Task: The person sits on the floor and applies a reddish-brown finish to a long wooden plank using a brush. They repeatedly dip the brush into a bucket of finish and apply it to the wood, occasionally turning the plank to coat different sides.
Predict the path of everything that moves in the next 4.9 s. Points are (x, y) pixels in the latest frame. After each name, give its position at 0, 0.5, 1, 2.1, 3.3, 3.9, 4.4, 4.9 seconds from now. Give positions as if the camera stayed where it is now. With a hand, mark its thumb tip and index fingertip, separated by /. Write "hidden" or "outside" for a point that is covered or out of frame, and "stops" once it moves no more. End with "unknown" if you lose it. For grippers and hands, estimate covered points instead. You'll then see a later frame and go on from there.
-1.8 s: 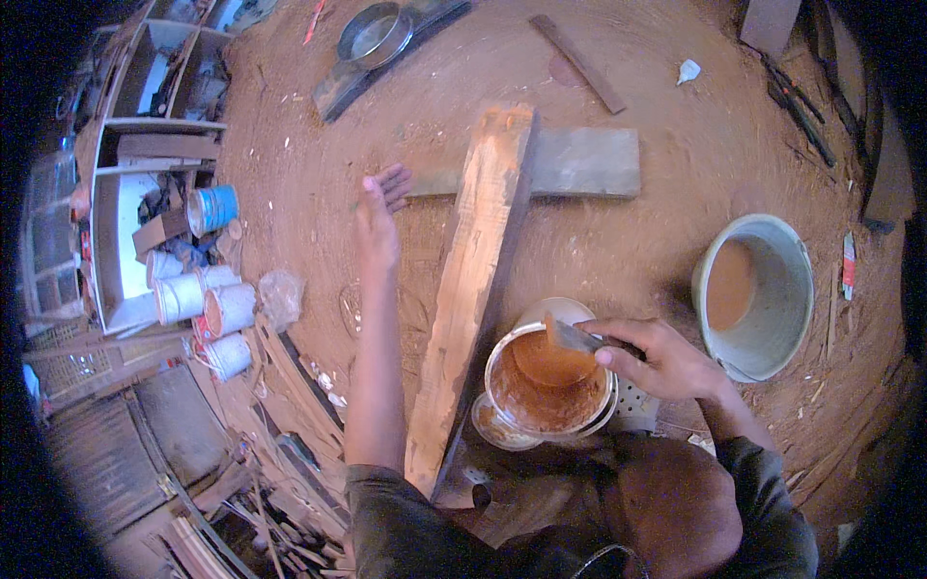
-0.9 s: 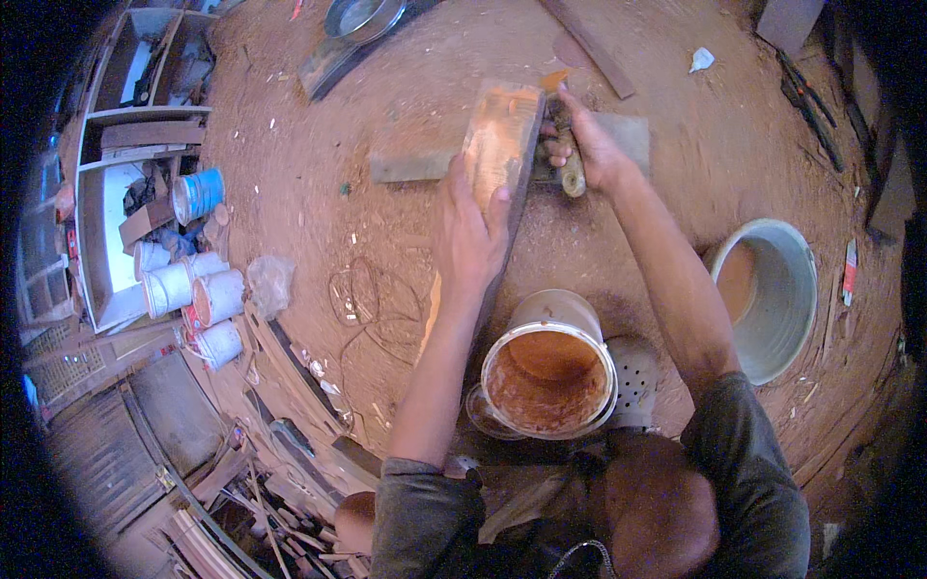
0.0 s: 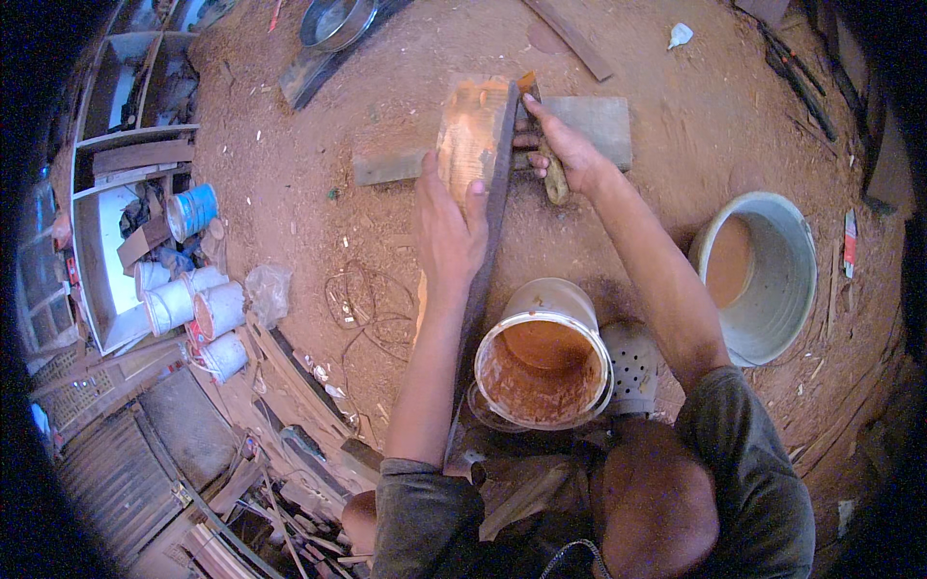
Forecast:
long wooden plank: (458, 268) (459, 267) (466, 250) (471, 211) (433, 305) (444, 351) (426, 391) (425, 392)
putty knife: (543, 140) (545, 111) (533, 102) (540, 105) (607, 145) (556, 350) (553, 316) (565, 341)
left hand: (477, 181)/(427, 156) (474, 181)/(425, 157) (476, 187)/(420, 163) (475, 202)/(423, 181) (484, 172)/(443, 148) (425, 252)/(393, 233) (454, 289)/(418, 263) (453, 288)/(422, 262)
right hand: (524, 97)/(511, 125) (535, 63)/(513, 94) (522, 70)/(499, 103) (517, 87)/(508, 118) (583, 133)/(591, 111) (584, 366)/(558, 349) (575, 332)/(574, 320) (574, 345)/(574, 338)

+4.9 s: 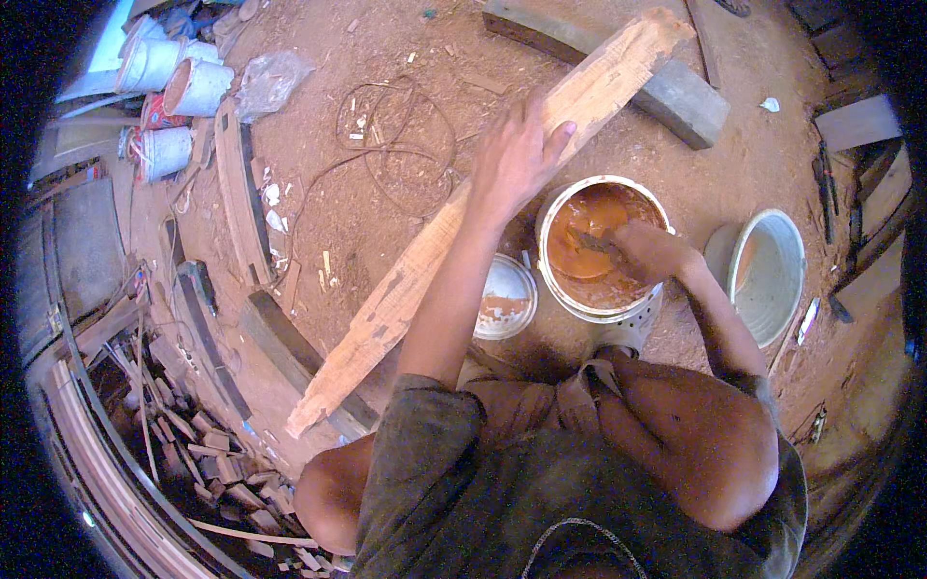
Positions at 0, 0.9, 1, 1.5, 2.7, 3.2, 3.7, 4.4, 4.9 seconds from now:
long wooden plank: (453, 224) (456, 220) (456, 221) (458, 217) (458, 217) (459, 217) (467, 206) (483, 184) (483, 183)
putty knife: (605, 246) (600, 217) (597, 219) (591, 245) (594, 248) (632, 279) (635, 256) (725, 178) (681, 49)
right hand: (616, 252)/(612, 248) (609, 239)/(611, 238) (607, 240)/(609, 240) (602, 253)/(594, 246) (599, 259)/(598, 250) (647, 281)/(636, 275) (644, 281)/(650, 264) (721, 170)/(709, 167) (685, 62)/(688, 41)

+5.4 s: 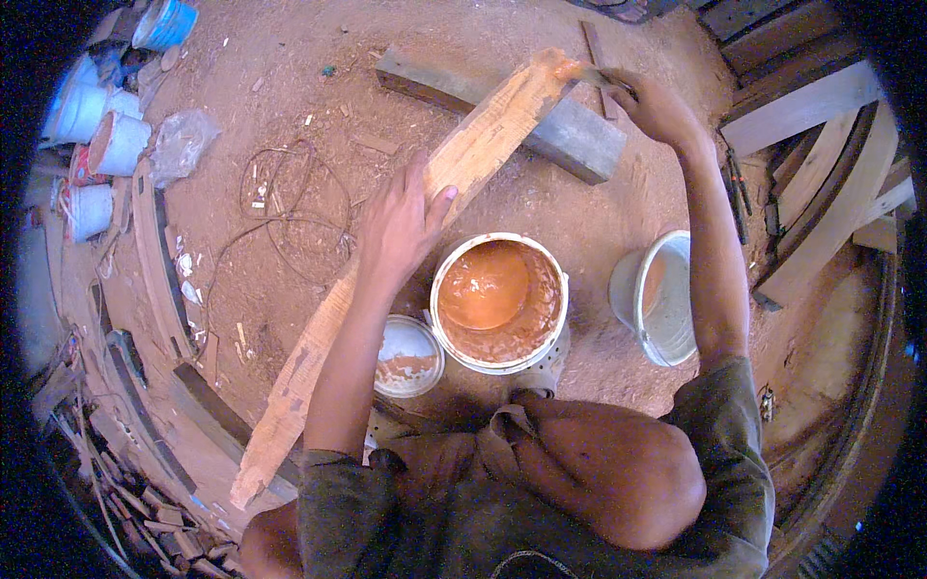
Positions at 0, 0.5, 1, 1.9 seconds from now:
long wooden plank: (371, 261) (359, 273) (365, 273) (371, 295)
putty knife: (603, 80) (593, 80) (609, 99) (605, 102)
right hand: (607, 89)/(600, 71) (604, 81)/(598, 69) (614, 102)/(609, 83) (583, 99)/(575, 98)

